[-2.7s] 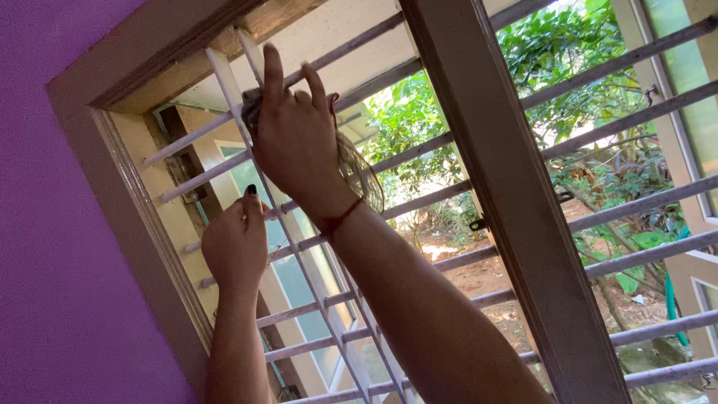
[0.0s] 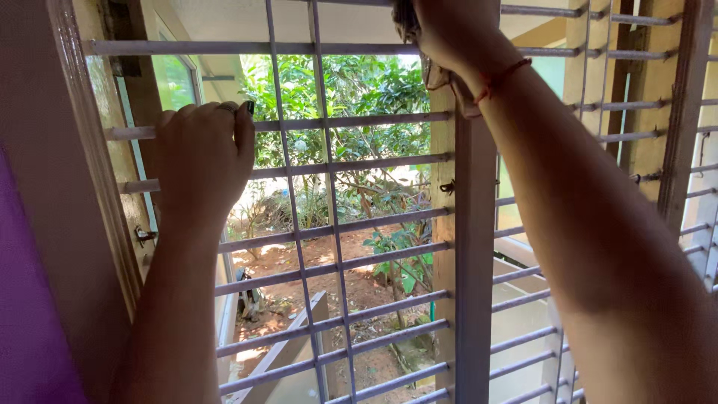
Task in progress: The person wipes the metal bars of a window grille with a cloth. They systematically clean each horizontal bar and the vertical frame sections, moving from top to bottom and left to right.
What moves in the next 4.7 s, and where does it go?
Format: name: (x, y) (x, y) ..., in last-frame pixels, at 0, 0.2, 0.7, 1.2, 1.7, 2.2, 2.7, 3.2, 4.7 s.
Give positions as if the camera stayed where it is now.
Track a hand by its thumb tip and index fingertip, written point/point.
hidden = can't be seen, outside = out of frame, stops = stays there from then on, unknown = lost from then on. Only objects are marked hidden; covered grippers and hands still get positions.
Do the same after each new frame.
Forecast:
grey cloth with red trim: (426, 50) (368, 25) (373, 32) (417, 43) (459, 85) (471, 36) outside outside (474, 45)
left hand: (245, 110)/(236, 144) (248, 109)/(239, 146) (258, 94)/(251, 129) (260, 106)/(248, 134) (256, 96)/(246, 130) (262, 93)/(247, 124) (255, 85)/(241, 106) (260, 92)/(245, 119) (367, 94)/(371, 91)
right hand: (419, 20)/(413, 1) (335, 31)/(329, 9) (366, 11)/outside (392, 27)/outside (464, 109)/(448, 74) (473, 45)/(453, 16) (451, 25)/(452, 15) outside (466, 75)/(453, 46)

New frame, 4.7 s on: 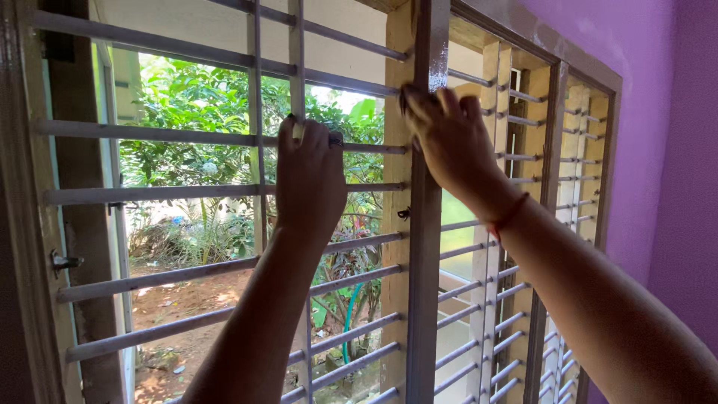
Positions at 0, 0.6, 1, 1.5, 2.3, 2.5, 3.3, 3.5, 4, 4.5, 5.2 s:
grey cloth with red trim: (424, 112) (428, 134) (425, 142) (443, 168) (426, 170) (425, 179) (425, 139) (429, 159) (378, 186) (375, 198) (358, 185)
left hand: (334, 145)/(336, 142) (337, 153)/(337, 151) (344, 150)/(341, 150) (333, 157)/(332, 156) (336, 150)/(328, 143) (332, 153)/(328, 146) (334, 160)/(329, 148) (332, 161)/(326, 146) (321, 173)/(328, 130) (258, 166)/(277, 135) (261, 200)/(286, 161)
right hand: (417, 136)/(407, 110) (409, 142)/(393, 134) (403, 141)/(393, 135) (435, 193)/(407, 174) (403, 175)/(389, 169) (430, 199)/(406, 187) (423, 143)/(407, 130) (402, 142)/(395, 135) (363, 159)/(362, 142) (376, 168)/(377, 136) (331, 195)/(345, 150)

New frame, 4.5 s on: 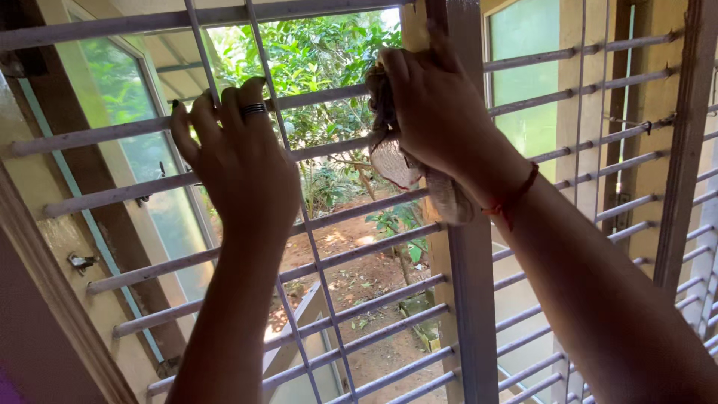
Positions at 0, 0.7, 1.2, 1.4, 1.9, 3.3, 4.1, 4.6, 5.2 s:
grey cloth with red trim: (398, 140) (356, 131) (318, 111) (356, 125) (354, 129) (335, 156) (348, 212) (294, 282) (239, 178)
left hand: (251, 128)/(255, 88) (263, 165)/(275, 116) (263, 165)/(269, 120) (267, 171)/(271, 123) (285, 155)/(275, 125) (212, 174)/(204, 172) (282, 254)/(241, 215) (218, 276)/(196, 273) (257, 152)/(181, 114)
right hand: (395, 100)/(387, 57) (322, 150)/(323, 89) (281, 87)/(291, 53) (289, 147)/(312, 65) (297, 135)/(304, 77) (284, 133)/(323, 67) (313, 244)/(321, 171) (342, 280)/(300, 204) (345, 154)/(345, 136)

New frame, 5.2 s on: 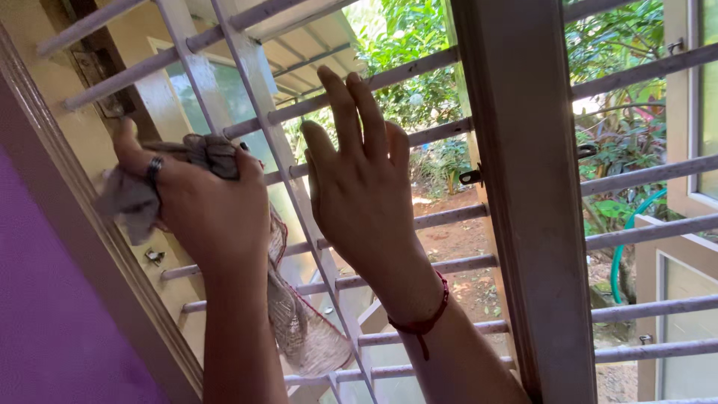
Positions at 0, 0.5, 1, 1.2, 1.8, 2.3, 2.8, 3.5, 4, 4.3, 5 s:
grey cloth with red trim: (213, 185) (226, 206) (224, 159) (233, 175) (287, 201) (298, 221) (233, 124) (239, 161) (304, 276) (298, 255) (281, 242)
left hand: (238, 154)/(133, 130) (242, 168)/(178, 127) (264, 171)/(216, 107) (273, 197)/(237, 130) (344, 217)/(308, 185) (341, 230)/(302, 168) (263, 87)/(222, 107) (275, 111)/(251, 92) (325, 259)/(306, 216) (302, 219)/(284, 193) (292, 210)/(204, 180)
right hand: (318, 154)/(313, 132) (321, 162)/(332, 155) (325, 181)/(337, 157) (328, 184)/(342, 157) (350, 189)/(362, 141) (356, 196)/(370, 147) (354, 197)/(372, 157) (351, 194)/(367, 144) (343, 198)/(364, 148) (343, 191)/(365, 138) (342, 193)/(365, 139)

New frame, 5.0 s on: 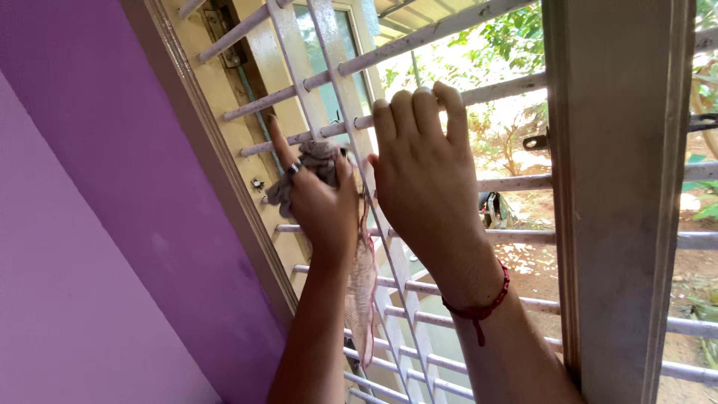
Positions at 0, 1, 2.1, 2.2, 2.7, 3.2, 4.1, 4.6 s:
grey cloth with red trim: (325, 189) (331, 251) (339, 237) (337, 240) (331, 244) (350, 280) (332, 250) (336, 287)
left hand: (339, 164)/(271, 131) (354, 236)/(315, 213) (356, 228)/(304, 186) (353, 239)/(310, 198) (389, 269)/(355, 204) (380, 290)/(339, 245) (365, 253)/(327, 218) (363, 285)/(323, 246)
right hand: (370, 155)/(393, 106) (374, 144)/(391, 111) (372, 146)/(390, 119) (373, 147)/(389, 118) (386, 139)/(394, 109) (378, 142)/(397, 105) (371, 153)/(382, 119) (365, 176)/(359, 130)

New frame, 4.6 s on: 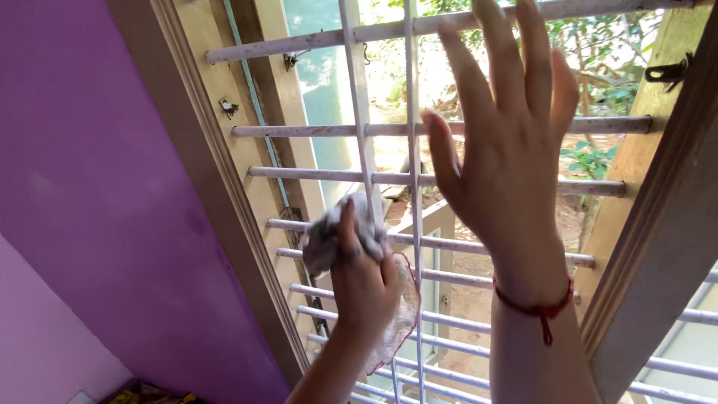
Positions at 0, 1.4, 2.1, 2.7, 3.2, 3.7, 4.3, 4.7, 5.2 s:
grey cloth with red trim: (353, 245) (375, 241) (378, 265) (378, 249) (387, 273) (354, 228) (369, 244) (367, 254) (344, 186)
left hand: (381, 243)/(342, 198) (398, 240)/(392, 198) (393, 261)/(381, 233) (391, 271)/(383, 213) (394, 269)/(393, 245) (373, 207)/(367, 210) (392, 244)/(343, 198) (395, 267)/(346, 220) (341, 204)/(349, 189)
right hand: (440, 105)/(459, 39) (469, 156)/(490, 103) (472, 163)/(500, 113) (471, 161)/(505, 107) (467, 158)/(503, 113) (465, 151)/(502, 99) (465, 154)/(502, 98) (452, 161)/(484, 111) (445, 169)/(468, 123)

